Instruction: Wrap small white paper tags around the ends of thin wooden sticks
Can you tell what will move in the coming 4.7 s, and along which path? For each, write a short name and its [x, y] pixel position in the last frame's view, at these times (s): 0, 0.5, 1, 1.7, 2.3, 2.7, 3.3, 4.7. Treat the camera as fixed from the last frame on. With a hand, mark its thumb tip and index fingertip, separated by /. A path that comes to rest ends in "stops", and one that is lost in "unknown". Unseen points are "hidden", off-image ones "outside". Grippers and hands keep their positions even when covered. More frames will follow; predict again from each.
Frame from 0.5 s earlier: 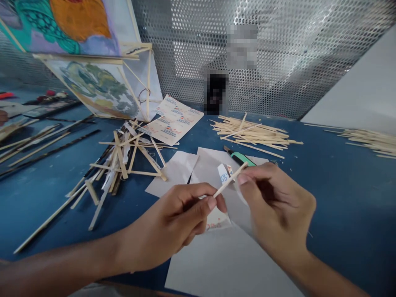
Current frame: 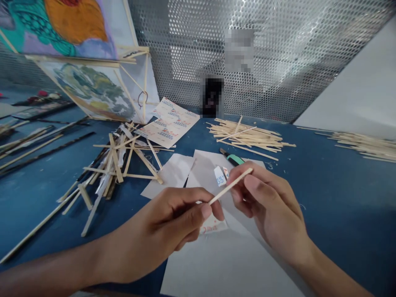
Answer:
thin bare wooden stick: [223, 192] [226, 197] [225, 195] [226, 197] [211, 174] [220, 184] [216, 189] [199, 178]
small folded white printed paper: [221, 176] [221, 176] [221, 176] [221, 176] [221, 176] [221, 176] [221, 176] [205, 196]
left hand: [212, 204]/[221, 222] [211, 208]/[222, 229] [213, 206]/[223, 225] [217, 207]/[225, 225] [204, 184]/[209, 201] [211, 198]/[218, 216] [208, 199]/[208, 219] [221, 216]/[211, 184]
right hand: [244, 173]/[230, 185] [251, 186]/[232, 192] [244, 182]/[234, 198] [242, 184]/[251, 207] [223, 194]/[237, 225] [237, 182]/[233, 181] [237, 184]/[235, 199] [210, 200]/[220, 203]

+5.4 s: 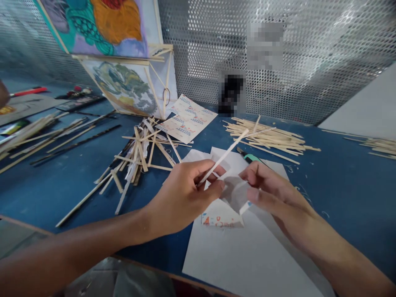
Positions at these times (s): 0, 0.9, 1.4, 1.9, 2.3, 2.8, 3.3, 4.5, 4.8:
thin bare wooden stick: [222, 159] [229, 160] [233, 158] [263, 173] [249, 160] [254, 163] [264, 166] [252, 156] [252, 156]
small folded white printed paper: [238, 196] [233, 200] [249, 186] [237, 179] [228, 168] [235, 172] [278, 158] [240, 163] [236, 162]
left hand: [225, 184]/[223, 192] [220, 183]/[223, 192] [220, 172]/[230, 185] [242, 192]/[252, 221] [239, 185]/[237, 209] [241, 187]/[243, 215] [238, 192]/[240, 210] [230, 185]/[232, 205] [230, 187]/[231, 203]
right hand: [244, 185]/[252, 187] [237, 181]/[238, 184] [253, 170]/[256, 176] [248, 173]/[254, 178] [243, 176]/[248, 180] [244, 179]/[234, 184] [270, 159]/[268, 164] [235, 167]/[240, 182] [244, 159]/[241, 178]

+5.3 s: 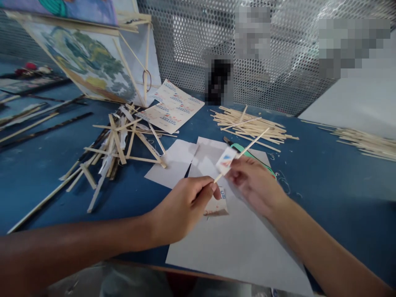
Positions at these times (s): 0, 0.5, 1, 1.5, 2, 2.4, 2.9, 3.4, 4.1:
thin bare wooden stick: [240, 155] [242, 160] [246, 152] [243, 153] [244, 151] [243, 149] [252, 153] [261, 152] [247, 159]
small folded white printed paper: [226, 160] [240, 146] [226, 161] [237, 146] [255, 131] [229, 152] [285, 123] [314, 117] [273, 133]
left hand: [217, 187]/[217, 203] [226, 199]/[224, 216] [217, 188]/[217, 210] [217, 183]/[215, 207] [218, 182]/[216, 206] [217, 182]/[215, 205] [219, 180]/[219, 202] [215, 181]/[204, 205] [218, 187]/[212, 207]
right hand: [226, 158]/[233, 165] [240, 144]/[251, 161] [227, 160]/[233, 171] [233, 146]/[242, 158] [232, 148]/[233, 157] [272, 120]/[268, 134] [274, 124]/[293, 138] [298, 123]/[318, 133] [263, 135]/[274, 148]

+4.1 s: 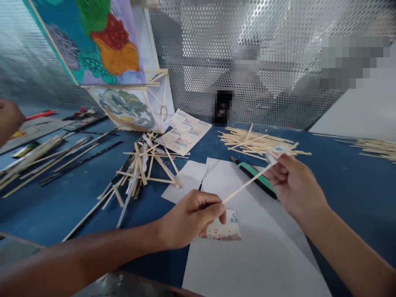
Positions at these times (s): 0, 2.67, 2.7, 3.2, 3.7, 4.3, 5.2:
thin bare wooden stick: [249, 182] [81, 166] stops
small folded white printed paper: [276, 155] [214, 192] stops
wooden stick with white paper scraps: hidden hidden hidden hidden hidden [101, 128] [196, 162]
left hand: [228, 206]/[224, 225] [113, 168]/[122, 161] [118, 169]/[126, 166] [136, 169]/[149, 169] unknown
right hand: [268, 156]/[281, 167] [238, 191]/[228, 186] [237, 193]/[228, 188] [233, 199]/[226, 197] [234, 197]/[226, 196] [235, 197]/[228, 199] [240, 201]/[239, 192]

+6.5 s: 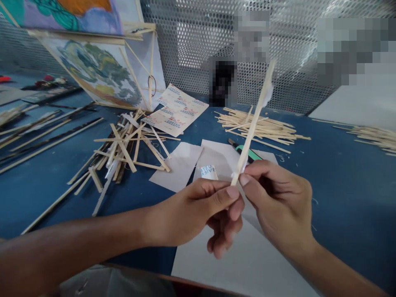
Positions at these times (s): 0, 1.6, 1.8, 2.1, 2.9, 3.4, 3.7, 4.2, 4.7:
wooden stick with white paper scraps: [254, 123] [269, 101] [255, 99] [319, 114] [323, 130] [309, 138] [292, 139] [265, 130] [308, 106]
left hand: [240, 186]/[235, 218] [213, 161]/[186, 192] [216, 159]/[197, 192] [228, 187]/[212, 211] [216, 189]/[222, 186] [216, 191]/[222, 188] [230, 185]/[228, 201] [229, 175]/[223, 202] [207, 165]/[208, 172]

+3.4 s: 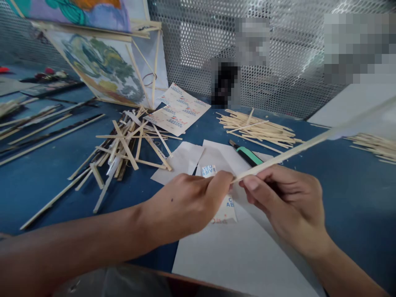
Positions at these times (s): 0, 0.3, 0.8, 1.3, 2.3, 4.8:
wooden stick with white paper scraps: [312, 142] [296, 143] [270, 133] [312, 112] [283, 160] outside
left hand: [219, 191]/[224, 188] [233, 185]/[230, 201] [232, 176]/[225, 201] [211, 165]/[211, 171] [216, 184]/[227, 181] outside
right hand: [245, 181]/[248, 198] [247, 174]/[250, 196] [240, 173]/[235, 190] [221, 254]/[225, 273] [254, 174]/[252, 190] unknown

